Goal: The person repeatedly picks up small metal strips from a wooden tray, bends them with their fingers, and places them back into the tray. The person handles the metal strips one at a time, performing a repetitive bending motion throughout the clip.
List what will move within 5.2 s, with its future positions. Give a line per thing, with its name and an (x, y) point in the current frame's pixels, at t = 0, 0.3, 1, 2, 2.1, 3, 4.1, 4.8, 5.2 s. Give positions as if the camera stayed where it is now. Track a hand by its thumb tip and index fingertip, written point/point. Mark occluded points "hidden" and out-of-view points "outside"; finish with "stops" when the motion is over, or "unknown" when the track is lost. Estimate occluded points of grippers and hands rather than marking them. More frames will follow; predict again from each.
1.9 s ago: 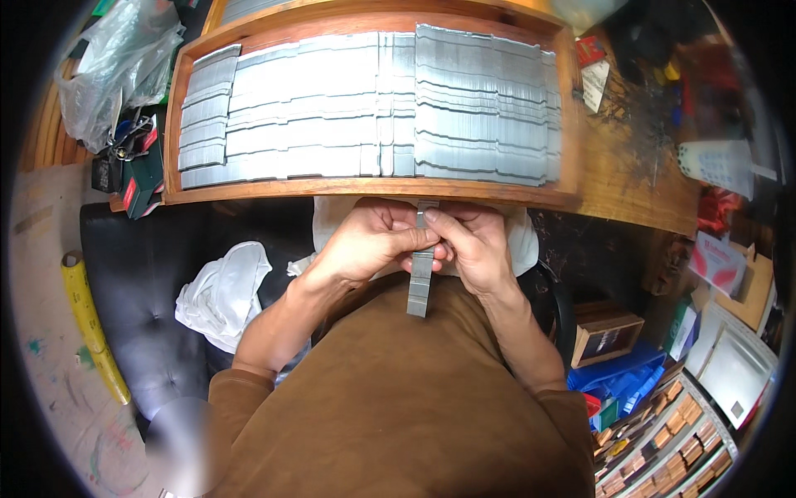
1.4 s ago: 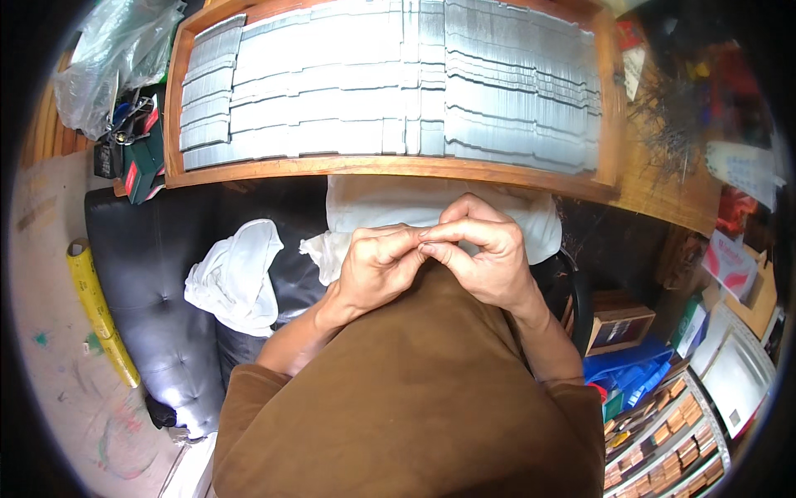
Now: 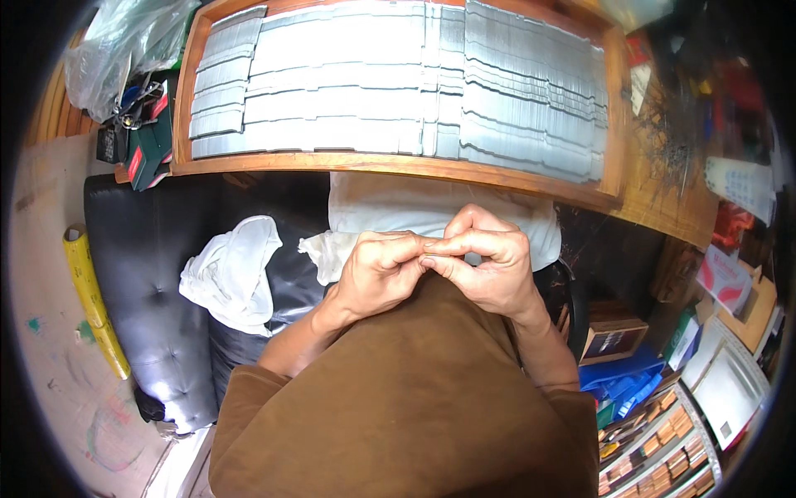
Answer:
bundle of thin metal strips: (423, 256) (427, 255) (428, 250) (427, 251) (427, 251) (426, 250) (388, 249) stops
left hand: (431, 257)/(447, 246) (432, 258)/(449, 246) (431, 255)/(443, 242) (430, 255)/(444, 241) (432, 255)/(444, 243) (431, 254)/(442, 243) (394, 250)/(399, 231) stops
right hand: (429, 258)/(431, 248) (429, 259)/(431, 248) (430, 257)/(432, 244) (428, 257)/(430, 243) (429, 255)/(430, 242) (428, 253)/(428, 241) (391, 252)/(390, 239) (395, 253)/(398, 243) (394, 253)/(399, 244)

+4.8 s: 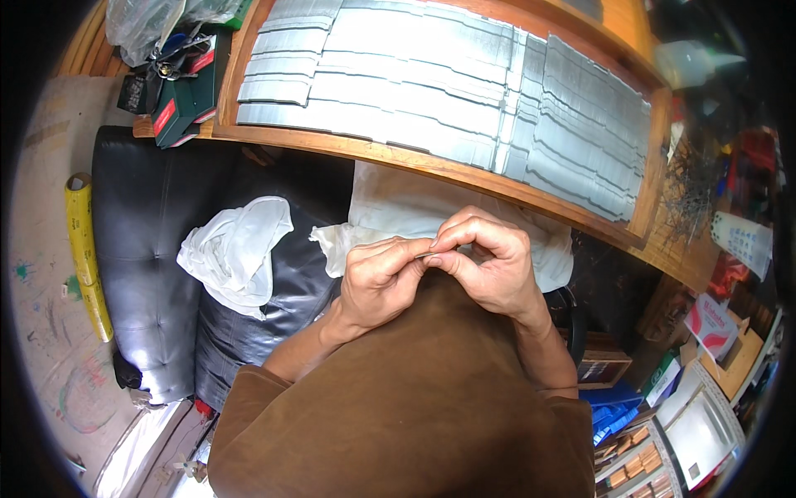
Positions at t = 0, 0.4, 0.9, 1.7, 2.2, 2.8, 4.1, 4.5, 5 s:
bundle of thin metal strips: (425, 254) (426, 254) (427, 255) (429, 256) (440, 258) (444, 266) (440, 265) (440, 262) (447, 264)
left hand: (425, 255)/(436, 240) (427, 257)/(437, 240) (429, 256)/(437, 242) (434, 257)/(441, 242) (443, 258)/(452, 247) (444, 272)/(454, 256) stops
right hand: (431, 258)/(438, 249) (431, 258)/(439, 250) (437, 256)/(441, 249) (443, 254)/(446, 249) (710, 300)/(714, 302) (450, 269)/(454, 261) (448, 269)/(456, 260) (511, 266)/(520, 265) (539, 277)/(548, 279)

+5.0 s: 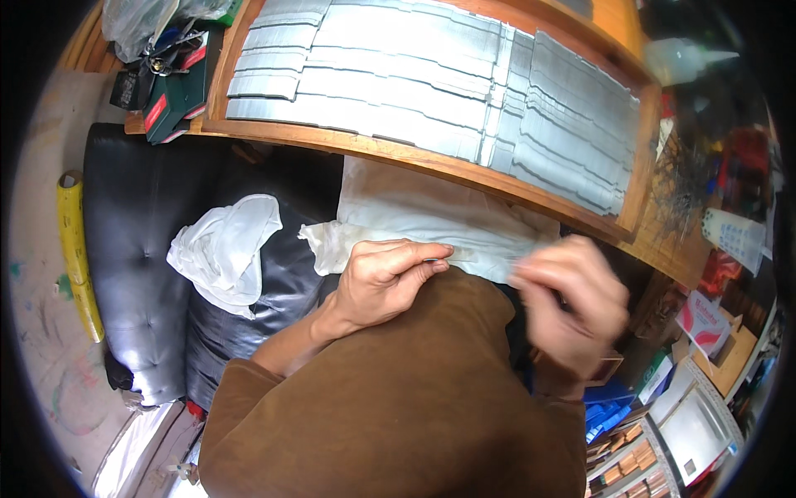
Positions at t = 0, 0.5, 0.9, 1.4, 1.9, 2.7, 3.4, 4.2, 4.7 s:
bundle of thin metal strips: (435, 260) (433, 266) (431, 267) (429, 267) (442, 253) (447, 256) (438, 244) (429, 251) (427, 251)
left hand: (435, 264)/(445, 250) (433, 270)/(448, 253) (434, 270)/(449, 254) (432, 269)/(448, 258) (446, 269)/(453, 261) (471, 224)/(472, 224) (436, 248)/(442, 244) (432, 253)/(442, 244) (428, 252)/(438, 243)
right hand: (528, 272)/(537, 273) (439, 267)/(447, 260) (436, 270)/(442, 259) (434, 271)/(442, 260) (443, 255)/(451, 244) (467, 202)/(457, 199) (431, 248)/(442, 234) (432, 254)/(434, 242) (430, 255)/(432, 241)

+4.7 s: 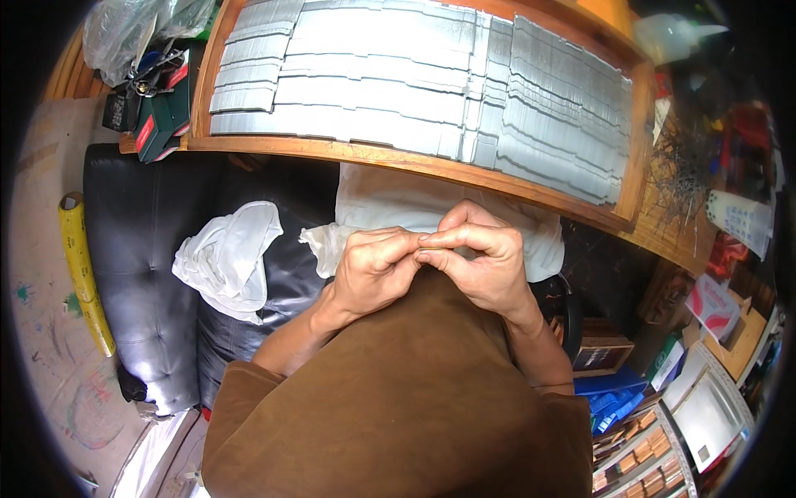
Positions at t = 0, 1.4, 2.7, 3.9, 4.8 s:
bundle of thin metal strips: (419, 250) (442, 243) (527, 273) (515, 270) (520, 261)
left hand: (422, 251)/(430, 242) (441, 238)/(447, 230) (546, 226)/(549, 250) (532, 264)/(530, 260) (508, 266)/(514, 259)
right hand: (422, 255)/(423, 241) (462, 259)/(475, 249) (506, 310)/(525, 318) (495, 313)/(515, 319) (537, 251)/(528, 253)

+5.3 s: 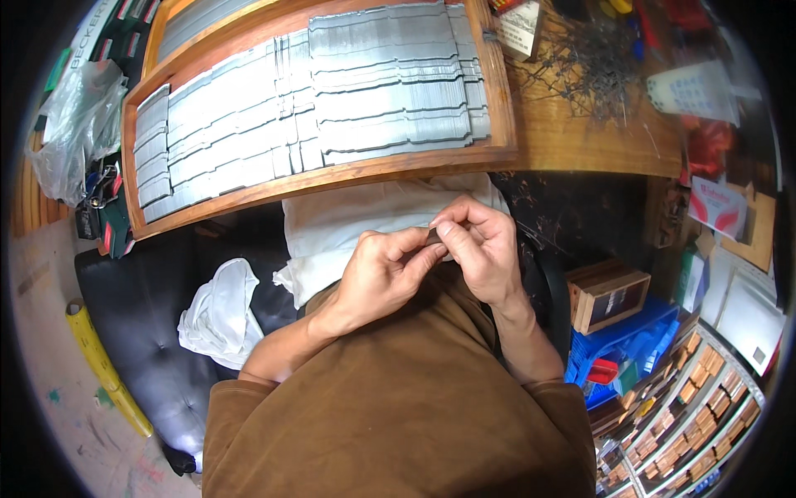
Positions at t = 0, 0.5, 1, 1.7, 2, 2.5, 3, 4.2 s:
bundle of thin metal strips: (434, 239) (441, 238) (422, 262) (412, 260) (399, 259) (386, 250) (383, 261) (378, 280)
left hand: (435, 250)/(433, 250) (433, 249)/(437, 244) (430, 241)/(436, 244) (418, 244)/(426, 249) (407, 238)/(418, 242) (390, 222)/(400, 222) (388, 237)/(396, 238) (383, 256)/(396, 252)
right hand: (442, 233)/(433, 228) (429, 231)/(428, 227) (422, 220)/(411, 211) (407, 215)/(401, 219) (395, 220)/(385, 216) (384, 210)/(372, 203) (378, 224)/(369, 224) (373, 237)/(367, 241)

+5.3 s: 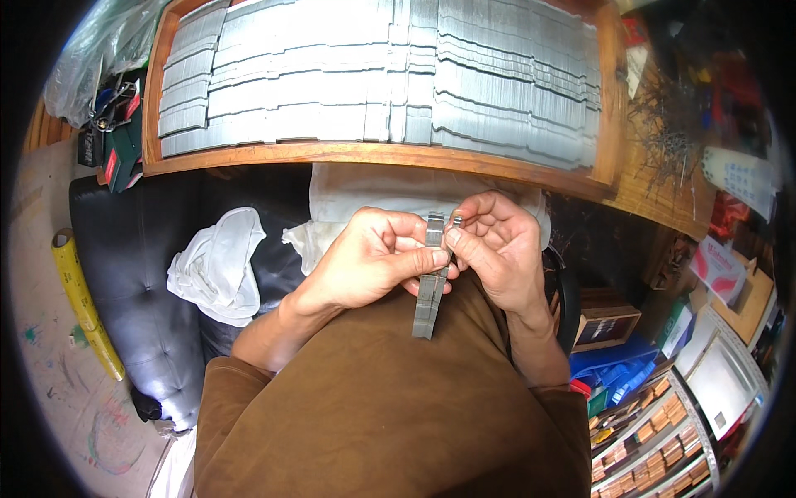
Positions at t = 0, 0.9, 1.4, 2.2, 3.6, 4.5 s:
bundle of thin metal strips: (429, 275) (433, 275) (435, 268) (447, 255) (437, 274) (436, 273)
narrow bunch of metal strips: (444, 271) (451, 276) (586, 284) hidden hidden hidden
left hand: (446, 251)/(451, 256) (448, 251)/(450, 258) (450, 246)/(454, 246) (459, 227)/(461, 227) (453, 251)/(456, 249) (452, 249)/(455, 246)
right hand: (452, 232)/(451, 212) (461, 223)/(457, 229) (639, 220)/(628, 215) (464, 312)/(476, 292) (451, 234)/(454, 208) (453, 234)/(457, 207)

